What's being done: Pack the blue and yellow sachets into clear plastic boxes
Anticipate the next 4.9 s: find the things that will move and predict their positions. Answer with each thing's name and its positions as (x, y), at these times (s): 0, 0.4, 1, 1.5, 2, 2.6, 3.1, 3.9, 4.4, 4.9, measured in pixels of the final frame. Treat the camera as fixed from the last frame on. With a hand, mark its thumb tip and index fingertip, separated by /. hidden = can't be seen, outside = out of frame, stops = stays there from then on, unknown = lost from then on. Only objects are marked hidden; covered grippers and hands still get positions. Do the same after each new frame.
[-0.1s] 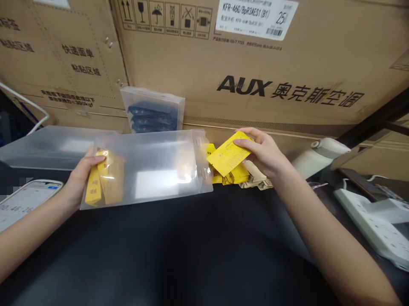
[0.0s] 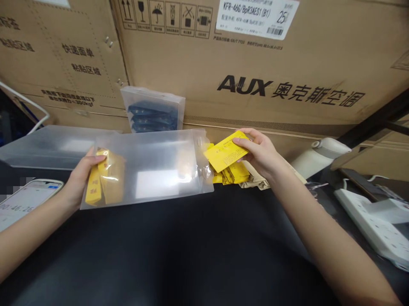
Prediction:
clear plastic box: (148, 167) (148, 167) (157, 180) (180, 206) (174, 208) (183, 237) (124, 142) (126, 142) (128, 143) (130, 146)
pair of yellow sachets: (102, 178) (101, 178) (109, 186) (126, 208) (120, 208) (122, 225) (69, 166) (75, 169) (75, 171) (78, 172)
yellow sachet: (227, 151) (196, 166) (176, 176) (173, 188) (173, 186) (134, 237) (92, 167) (98, 169) stops
yellow sachet: (185, 157) (185, 157) (185, 157) (185, 157) (185, 157) (185, 157) (185, 157) (183, 166) (183, 186) (177, 184)
left hand: (110, 160)/(107, 154) (108, 160)/(108, 156) (119, 168)/(121, 162) (142, 181)/(147, 171) (139, 180)/(144, 170) (147, 197)/(153, 174) (81, 146)/(83, 142) (83, 149)/(85, 143) (85, 149)/(87, 142) (88, 150)/(87, 144)
right hand: (231, 140)/(235, 134) (214, 161)/(210, 147) (194, 180)/(202, 183) (189, 179)/(199, 188) (190, 187)/(195, 196) (167, 259)/(146, 254) (199, 175)/(197, 169) (177, 212)/(177, 180) (175, 211)/(177, 206) (177, 209)/(173, 201)

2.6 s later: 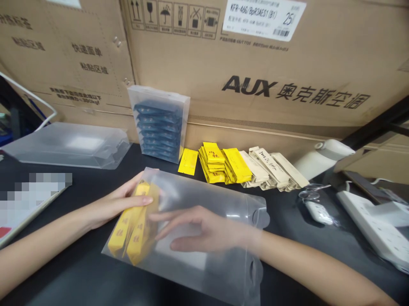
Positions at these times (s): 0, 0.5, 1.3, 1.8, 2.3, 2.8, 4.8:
clear plastic box: (187, 234) (130, 140) (132, 140) (134, 141) (136, 144) (141, 151) (178, 198)
pair of yellow sachets: (128, 221) (78, 162) (83, 166) (84, 167) (87, 168) (92, 170) (118, 198)
yellow sachet: (142, 231) (99, 164) (105, 166) (105, 167) (107, 167) (113, 171) (135, 204)
yellow sachet: (188, 162) (188, 162) (188, 164) (187, 184) (182, 182) (182, 193) (195, 209)
left hand: (153, 195)/(157, 172) (89, 144)/(90, 139) (92, 147)/(93, 140) (94, 146)/(95, 140) (96, 148)/(95, 141) (104, 150)/(107, 146) (142, 175)/(143, 167)
right hand: (173, 253)/(153, 248) (202, 174)/(201, 168) (180, 210)/(181, 178) (179, 209)/(180, 203) (181, 207)/(177, 198) (185, 206)/(177, 187) (217, 216)/(185, 190)

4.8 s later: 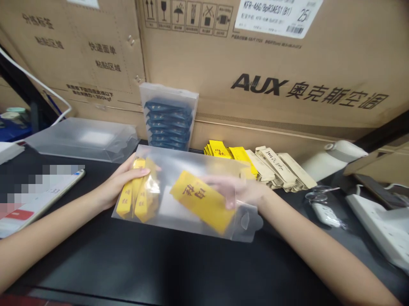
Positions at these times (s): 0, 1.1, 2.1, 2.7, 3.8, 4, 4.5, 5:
clear plastic box: (185, 192) (201, 232) (169, 195) (164, 201) (157, 190) (148, 196) (150, 187) (154, 187)
pair of yellow sachets: (130, 189) (144, 212) (122, 187) (121, 187) (115, 180) (106, 182) (109, 180) (113, 181)
yellow sachet: (144, 196) (154, 222) (132, 191) (130, 193) (125, 185) (115, 187) (120, 184) (123, 186)
yellow sachet: (203, 202) (166, 212) (145, 183) (143, 185) (137, 178) (131, 180) (133, 177) (136, 178)
yellow sachet: (219, 150) (219, 150) (219, 150) (218, 152) (230, 152) (232, 168) (218, 185) (200, 196)
left hand: (152, 168)/(153, 162) (169, 191)/(171, 172) (141, 174)/(145, 158) (146, 174)/(149, 159) (142, 168)/(143, 153) (135, 170)/(140, 153) (136, 165)/(138, 152) (138, 166)/(140, 155)
right hand: (224, 210)/(193, 184) (179, 258)/(166, 225) (214, 175)/(214, 181) (216, 167)/(213, 155) (234, 158)/(233, 150) (237, 167)/(234, 159) (219, 180)/(215, 176) (216, 195)/(195, 177)

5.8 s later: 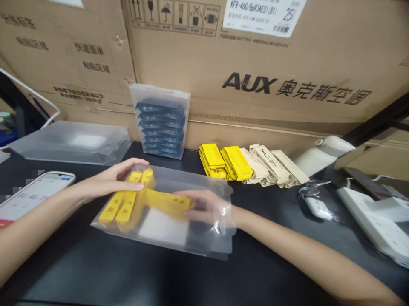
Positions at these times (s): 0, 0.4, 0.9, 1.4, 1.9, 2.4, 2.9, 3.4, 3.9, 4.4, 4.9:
clear plastic box: (166, 210) (180, 226) (181, 227) (156, 218) (146, 216) (148, 215) (149, 215) (152, 203) (148, 196) (147, 194) (159, 192)
pair of yellow sachets: (119, 200) (129, 211) (129, 212) (105, 206) (95, 199) (99, 200) (100, 201) (103, 197) (99, 194) (100, 192) (115, 193)
yellow sachet: (130, 206) (140, 217) (138, 219) (113, 213) (104, 206) (106, 209) (108, 207) (113, 203) (110, 198) (111, 197) (126, 196)
yellow sachet: (142, 194) (153, 204) (151, 201) (130, 194) (123, 189) (124, 189) (126, 190) (127, 185) (124, 181) (123, 178) (135, 179)
yellow sachet: (169, 204) (182, 213) (153, 212) (131, 208) (123, 203) (125, 202) (126, 203) (130, 196) (126, 194) (126, 192) (140, 190)
yellow sachet: (213, 156) (213, 156) (213, 156) (213, 156) (213, 156) (210, 153) (213, 149) (221, 138) (230, 183) (202, 177) (188, 182)
left hand: (146, 184)/(149, 167) (159, 194)/(159, 174) (162, 194)/(160, 174) (137, 191)/(146, 161) (129, 188)/(140, 158) (131, 187)/(142, 159) (132, 187)/(142, 159) (135, 181)/(141, 160) (132, 178)/(137, 163) (132, 175)/(135, 163) (143, 175)/(143, 162)
right hand: (184, 219)/(171, 198) (179, 239)/(199, 230) (174, 257)/(156, 222) (191, 216)/(183, 223) (217, 170)/(212, 174) (212, 170)/(210, 170) (218, 162)/(213, 159) (229, 152)/(226, 137) (227, 167)/(223, 158) (216, 176)/(221, 169) (204, 180)/(221, 179)

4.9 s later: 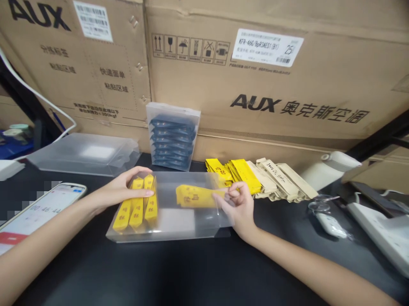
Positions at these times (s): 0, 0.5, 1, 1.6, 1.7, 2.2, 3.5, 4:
clear plastic box: (169, 207) (179, 209) (175, 212) (177, 225) (187, 230) (187, 226) (189, 233) (150, 207)
pair of yellow sachets: (127, 207) (134, 211) (130, 210) (129, 221) (136, 229) (141, 218) (138, 227) (108, 202)
yellow sachet: (137, 211) (144, 215) (140, 214) (139, 225) (148, 233) (151, 222) (147, 233) (117, 205)
yellow sachet: (146, 192) (154, 195) (151, 193) (154, 201) (160, 207) (164, 199) (161, 206) (133, 187)
yellow sachet: (151, 204) (159, 208) (154, 208) (156, 219) (164, 228) (166, 218) (162, 231) (131, 203)
yellow sachet: (199, 197) (203, 194) (185, 209) (189, 210) (193, 216) (199, 213) (177, 230) (144, 205)
left hand: (155, 189)/(154, 175) (154, 175)/(153, 173) (152, 175)/(151, 174) (151, 187)/(158, 182) (153, 191)/(162, 185) (164, 192)/(160, 179) (169, 203)/(166, 186) (143, 185)/(145, 165)
right hand: (215, 195)/(232, 194) (218, 186)/(230, 197) (202, 220)/(202, 221) (201, 224)/(199, 203) (196, 229)/(194, 203) (202, 220)/(195, 205) (196, 278)/(175, 242) (224, 204)/(216, 215)

